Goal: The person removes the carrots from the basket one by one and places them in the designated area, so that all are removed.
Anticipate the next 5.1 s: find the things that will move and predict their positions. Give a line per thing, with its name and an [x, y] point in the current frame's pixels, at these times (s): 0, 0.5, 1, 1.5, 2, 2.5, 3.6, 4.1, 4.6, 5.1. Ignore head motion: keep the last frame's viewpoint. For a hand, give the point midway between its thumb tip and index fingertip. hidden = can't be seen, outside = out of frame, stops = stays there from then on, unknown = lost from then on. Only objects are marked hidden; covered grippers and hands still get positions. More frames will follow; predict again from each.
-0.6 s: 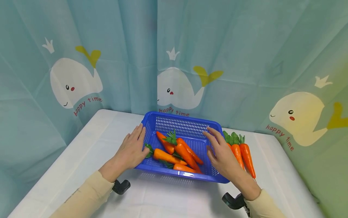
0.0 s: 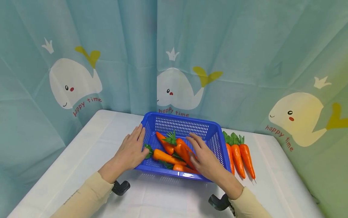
orange toy carrot with broad leaves: [185, 155] [185, 155] [183, 152] [184, 154] [186, 155] [186, 155] [190, 139] [194, 137] [204, 136] [212, 137]
right hand: [188, 146] [183, 148] [178, 150] [179, 154] [184, 155] [182, 155] [185, 141] [188, 144] [197, 141] [204, 143]

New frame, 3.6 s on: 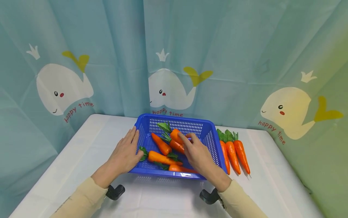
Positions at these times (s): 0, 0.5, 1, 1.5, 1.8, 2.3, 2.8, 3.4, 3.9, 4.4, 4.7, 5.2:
orange toy carrot with broad leaves: [182, 139] [186, 137] [197, 135] [204, 136] [207, 136] [215, 136] [222, 137] [235, 141] [245, 148] [253, 152] stops
right hand: [179, 141] [183, 144] [191, 140] [198, 142] [202, 142] [212, 139] [221, 141] [234, 145] [245, 149] [252, 152] stops

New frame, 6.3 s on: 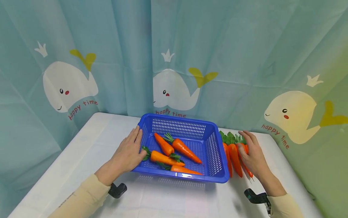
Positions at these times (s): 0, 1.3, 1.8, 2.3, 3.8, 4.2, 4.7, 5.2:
right hand: [239, 138] [193, 139] [185, 144] [181, 151] [184, 157] [182, 159] [183, 151] [184, 146]

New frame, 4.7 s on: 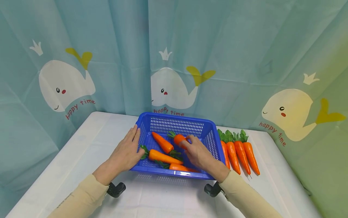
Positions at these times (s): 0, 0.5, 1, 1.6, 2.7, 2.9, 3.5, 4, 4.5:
orange toy carrot with spiky leaves: [183, 144] [184, 142] [189, 140] [195, 135] [212, 133] [216, 133] [228, 133] [241, 136] [250, 142]
right hand: [181, 149] [182, 145] [187, 143] [194, 141] [212, 138] [216, 138] [228, 138] [240, 141] [249, 146]

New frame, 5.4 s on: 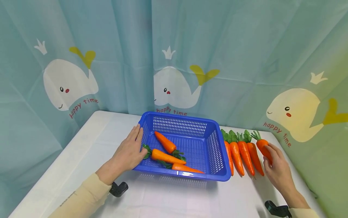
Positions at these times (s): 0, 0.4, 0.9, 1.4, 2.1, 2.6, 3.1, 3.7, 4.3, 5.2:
orange toy carrot with spiky leaves: [266, 151] [266, 154] [265, 153] [259, 154] [254, 157] [251, 160] stops
right hand: [266, 152] [265, 154] [264, 153] [258, 155] [252, 160] [249, 160] [256, 153] [245, 143] [223, 136] [188, 134]

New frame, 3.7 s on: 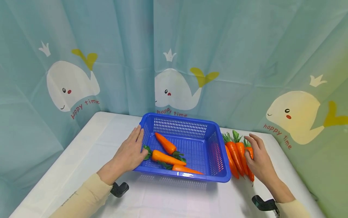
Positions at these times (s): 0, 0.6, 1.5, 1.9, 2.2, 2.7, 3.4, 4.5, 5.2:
short orange toy carrot: [166, 144] [166, 144] [166, 144] [166, 144] [166, 144] [166, 144] [167, 143] [169, 142] [173, 136]
right hand: [245, 145] [223, 137] [188, 135] [180, 134] [176, 135] [164, 138] [167, 143] [168, 145] [171, 141]

